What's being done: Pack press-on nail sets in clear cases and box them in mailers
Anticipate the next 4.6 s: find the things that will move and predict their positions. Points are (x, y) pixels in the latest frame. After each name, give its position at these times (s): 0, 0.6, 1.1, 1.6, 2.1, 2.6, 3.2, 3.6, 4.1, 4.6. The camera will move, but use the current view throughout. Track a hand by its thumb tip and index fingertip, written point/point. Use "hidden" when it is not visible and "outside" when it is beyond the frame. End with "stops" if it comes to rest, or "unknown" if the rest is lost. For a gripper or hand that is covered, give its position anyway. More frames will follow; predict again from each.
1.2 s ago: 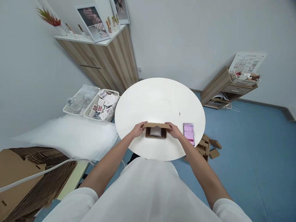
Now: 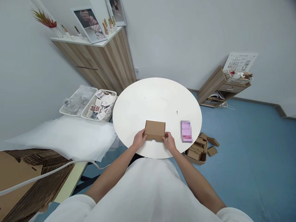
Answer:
brown cardboard mailer box: (155, 130) (155, 129) (154, 126) (154, 125) (154, 125) (154, 127) (154, 126) (154, 129) (154, 132) (158, 137)
left hand: (145, 136)/(146, 129) (148, 130)/(147, 125) (146, 126)/(145, 121) (146, 126)/(146, 121) (147, 127)/(146, 121) (145, 125)/(145, 123) (144, 132)/(144, 127) (147, 135)/(143, 130) (147, 135)/(144, 132) (149, 140)/(148, 134)
right hand: (164, 138)/(164, 134) (167, 126)/(165, 127) (165, 124)/(163, 125) (165, 124)/(164, 122) (165, 126)/(164, 122) (165, 125)/(164, 124) (164, 133)/(164, 128) (163, 135)/(165, 132) (163, 138)/(164, 134) (166, 147)/(170, 141)

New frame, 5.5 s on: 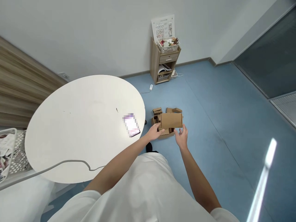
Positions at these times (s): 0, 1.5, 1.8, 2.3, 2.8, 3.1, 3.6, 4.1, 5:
white card of red press-on nails: hidden hidden hidden hidden outside (3, 175) (10, 172) outside (55, 158)
left hand: (164, 130)/(162, 123) (30, 204)/(39, 194) (18, 202)/(30, 192) outside/(2, 195) outside outside (1, 182)/(2, 177) outside (43, 165)/(51, 161)
right hand: (175, 130)/(183, 125) (48, 183)/(55, 177) (42, 179)/(49, 173) (25, 177)/(31, 174) outside (8, 169)/(8, 168) (17, 170)/(16, 166) outside (60, 156)/(65, 147)

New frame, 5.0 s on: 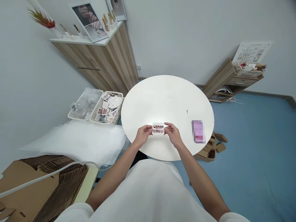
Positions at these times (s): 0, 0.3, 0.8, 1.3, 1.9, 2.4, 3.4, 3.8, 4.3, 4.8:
white card of red press-on nails: (158, 128) (164, 131) (162, 132) (157, 131) (133, 122) (130, 119) (129, 113) stops
left hand: (153, 129)/(153, 128) (159, 131)/(159, 129) (158, 139)/(159, 124) (153, 136)/(153, 124) (132, 126)/(130, 120) (127, 124)/(126, 117) (125, 120)/(125, 112) stops
right hand: (165, 129)/(164, 124) (168, 138)/(169, 124) (166, 140)/(168, 127) (161, 136)/(161, 126) (137, 125)/(137, 117) (132, 123)/(136, 116) (127, 119)/(133, 112) stops

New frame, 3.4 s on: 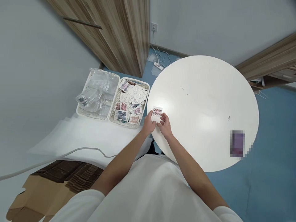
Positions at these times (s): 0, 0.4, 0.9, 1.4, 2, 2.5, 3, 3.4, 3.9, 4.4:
left hand: (154, 123)/(152, 111) (154, 123)/(152, 111) (155, 124)/(154, 112) (154, 124)/(153, 112) (155, 141)/(154, 133) (135, 150)/(133, 143) (90, 127)/(87, 122) (85, 118)/(81, 110) (85, 118)/(80, 109) (88, 121)/(76, 115)
right hand: (158, 123)/(163, 113) (157, 124)/(163, 113) (158, 125)/(164, 113) (158, 126)/(164, 114) (165, 143)/(166, 130) (151, 147)/(149, 140) (109, 128)/(106, 124) (91, 121)/(91, 112) (95, 121)/(94, 112) (97, 120)/(96, 113)

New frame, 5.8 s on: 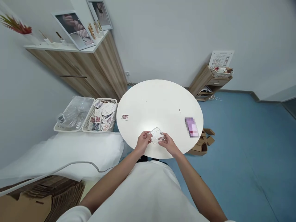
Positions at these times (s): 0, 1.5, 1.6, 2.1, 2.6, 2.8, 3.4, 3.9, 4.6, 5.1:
clear hinged plastic case: (156, 135) (172, 131) (172, 132) (172, 133) (172, 133) (172, 134) (173, 133) (170, 133) (163, 131) (161, 132)
left hand: (152, 134)/(151, 133) (172, 139)/(170, 125) (172, 140)/(170, 126) (171, 141)/(169, 125) (171, 142)/(169, 127) (172, 143)/(170, 128) (171, 139)/(168, 127) (166, 140)/(164, 135) (161, 139)/(158, 135) (159, 141)/(157, 137)
right hand: (160, 142)/(161, 134) (180, 140)/(177, 126) (180, 142)/(176, 129) (179, 141)/(177, 132) (178, 142)/(177, 133) (179, 143)/(177, 133) (180, 141)/(178, 132) (177, 129)/(174, 127) (169, 138)/(168, 132) (165, 140)/(166, 134)

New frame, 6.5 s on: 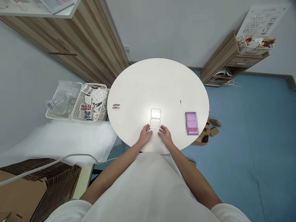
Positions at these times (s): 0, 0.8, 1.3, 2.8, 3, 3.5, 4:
white card of red press-on nails: (116, 107) (116, 107) (114, 107) (120, 111) (129, 119) (154, 127) (155, 124)
left hand: (152, 132)/(150, 125) (143, 131)/(142, 125) (111, 112)/(111, 106) (115, 116)/(116, 106) (125, 123)/(127, 113) (149, 132)/(152, 122) (151, 129)/(153, 120)
right hand: (159, 133)/(161, 126) (161, 132)/(164, 126) (128, 120)/(129, 113) (124, 115)/(125, 105) (135, 123)/(134, 113) (158, 132)/(158, 122) (159, 129)/(159, 120)

